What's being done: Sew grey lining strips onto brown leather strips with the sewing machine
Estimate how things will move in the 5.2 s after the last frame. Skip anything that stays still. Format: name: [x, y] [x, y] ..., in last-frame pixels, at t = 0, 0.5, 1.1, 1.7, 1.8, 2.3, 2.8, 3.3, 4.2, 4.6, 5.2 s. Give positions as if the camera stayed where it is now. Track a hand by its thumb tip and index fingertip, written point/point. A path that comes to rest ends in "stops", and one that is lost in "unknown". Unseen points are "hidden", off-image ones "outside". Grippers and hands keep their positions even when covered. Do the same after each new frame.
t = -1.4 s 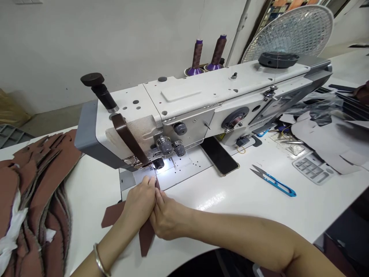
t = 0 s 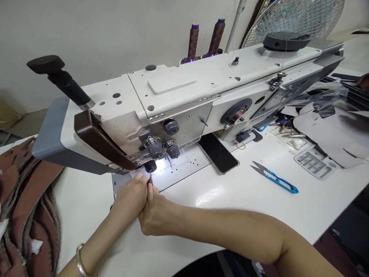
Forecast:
narrow brown leather strip: [150, 181] [151, 178] hidden hidden hidden hidden hidden hidden [73, 157] hidden outside
curved grey-backed brown panel: [140, 172] [141, 170] hidden hidden hidden hidden hidden [80, 133] [50, 149] hidden outside
left hand: [146, 182]/[149, 183] [146, 179]/[150, 185] [147, 182]/[150, 187] [146, 183]/[151, 178] [145, 184]/[151, 179] [142, 181]/[150, 176] [140, 175]/[143, 175] [141, 178]/[145, 176] [84, 170]/[91, 169] unknown
right hand: [144, 210]/[144, 203] [147, 202]/[144, 195] [148, 200]/[144, 193] [152, 198]/[147, 189] [153, 198]/[148, 189] [152, 192]/[147, 182] [153, 192]/[148, 183] [157, 192]/[148, 182] [160, 186]/[151, 184] [158, 189]/[148, 183] [117, 256]/[123, 249]

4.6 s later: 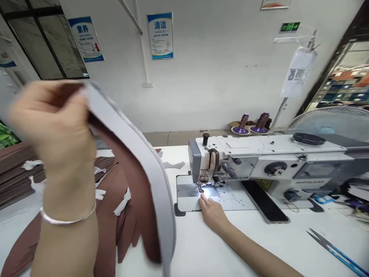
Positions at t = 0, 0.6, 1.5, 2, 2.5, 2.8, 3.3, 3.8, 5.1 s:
narrow brown leather strip: [141, 158] [168, 245] [187, 223] [186, 245] [192, 255] [194, 246] [193, 253] [197, 264] [200, 251]
curved grey-backed brown panel: [157, 181] [175, 263] [198, 238] [197, 264] [202, 265] [205, 255] [204, 261] [209, 273] [212, 267]
curved grey lining strip: [70, 193] [70, 193] [106, 193] [130, 194] [144, 215] [159, 211] [168, 221] [171, 237] [145, 229]
left hand: [94, 92]/[89, 84] [191, 189]/[188, 190] unknown
right hand: [209, 207]/[200, 200] [182, 232]/[184, 231] [194, 223]/[185, 221] [191, 222]/[185, 216] [194, 225]/[195, 225] [199, 221]/[198, 219] [199, 221]/[197, 214] [199, 222]/[196, 215] [204, 219]/[197, 215]

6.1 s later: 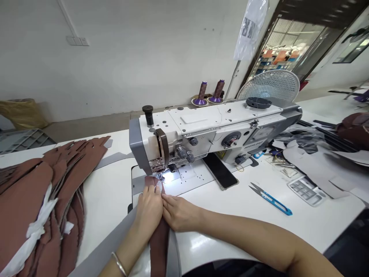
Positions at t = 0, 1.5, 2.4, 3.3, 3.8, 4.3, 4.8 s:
narrow brown leather strip: [159, 246] [162, 235] [162, 240] [157, 242] [153, 243] [152, 245] [152, 241]
curved grey-backed brown panel: [174, 254] [175, 241] [176, 248] [169, 250] [165, 252] [164, 253] [163, 260]
curved grey lining strip: [110, 245] [109, 233] [109, 235] [123, 227] [134, 213] [144, 192] [147, 187]
left hand: [155, 197]/[158, 189] [158, 191]/[161, 186] [155, 195]/[160, 185] [156, 195]/[162, 186] [158, 194]/[162, 187] [159, 195]/[163, 186] [151, 204]/[160, 194]
right hand: [163, 213]/[160, 207] [165, 205]/[160, 200] [165, 208]/[165, 206] [166, 209]/[166, 208] [166, 206]/[164, 204] [166, 205]/[163, 201] [166, 211]/[166, 211]

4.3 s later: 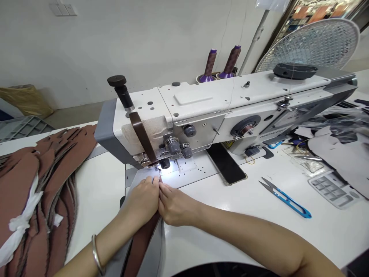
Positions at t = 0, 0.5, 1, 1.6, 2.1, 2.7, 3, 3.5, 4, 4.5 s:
narrow brown leather strip: [142, 243] [143, 239] [144, 248] [151, 245] [154, 240] [164, 237] [164, 232] [162, 228] [153, 223] [155, 211]
curved grey-backed brown panel: [155, 252] [153, 261] [155, 261] hidden hidden hidden hidden hidden hidden hidden
curved grey lining strip: [135, 186] [139, 181] [139, 180] [140, 182] [141, 179] [142, 179] [143, 177] [143, 177] [146, 174] [151, 172]
left hand: [153, 189]/[158, 179] [142, 200]/[155, 187] [152, 196]/[158, 185] [155, 193]/[161, 182] [154, 193]/[160, 179] [153, 194]/[160, 178] [153, 194]/[160, 180] [151, 193]/[161, 180] [151, 189]/[159, 180] [153, 189]/[158, 190]
right hand: [159, 201]/[156, 196] [159, 208]/[160, 207] [159, 208]/[155, 200] [159, 210]/[157, 208] [159, 206]/[157, 204] [159, 203]/[158, 201] [158, 202]/[157, 198] [158, 199]/[158, 197] [158, 199]/[156, 194] [159, 198]/[155, 191]

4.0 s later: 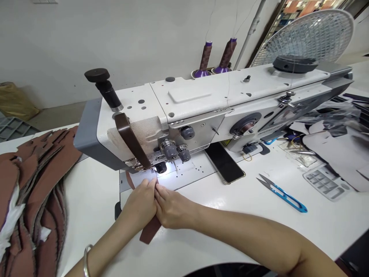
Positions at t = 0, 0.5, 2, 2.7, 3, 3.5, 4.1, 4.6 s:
narrow brown leather strip: [151, 229] [153, 215] hidden hidden hidden hidden hidden hidden
curved grey lining strip: [141, 177] [147, 175] hidden hidden hidden hidden hidden [98, 127]
left hand: [148, 193]/[156, 183] [150, 192]/[155, 193] [150, 181]/[155, 178] [148, 179]/[151, 182] [145, 177]/[149, 179] [144, 175]/[148, 179] [146, 176]/[151, 176] [146, 174]/[151, 174]
right hand: [156, 203]/[153, 198] [156, 202]/[152, 195] [156, 199]/[150, 192] [154, 197]/[147, 189] [157, 198]/[146, 186] [157, 200]/[146, 187] [157, 200]/[146, 188] [159, 199]/[147, 190]

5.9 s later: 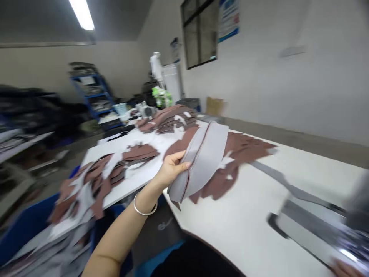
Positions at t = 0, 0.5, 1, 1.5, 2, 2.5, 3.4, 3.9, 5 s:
narrow brown leather strip: [195, 158] outside hidden hidden hidden hidden hidden hidden hidden
curved grey-backed brown panel: [186, 168] outside hidden hidden hidden hidden hidden hidden hidden
curved grey lining strip: [210, 154] [12, 199] hidden hidden hidden hidden hidden hidden hidden
narrow brown leather strip: hidden hidden hidden [228, 171] [293, 206] [305, 241] outside outside outside
curved grey-backed brown panel: hidden hidden hidden hidden [207, 159] [203, 167] [269, 230] [259, 237] [269, 244]
left hand: [190, 164]/[192, 153] outside/[2, 169] [181, 150]/[183, 150] [236, 157]/[234, 161] unknown

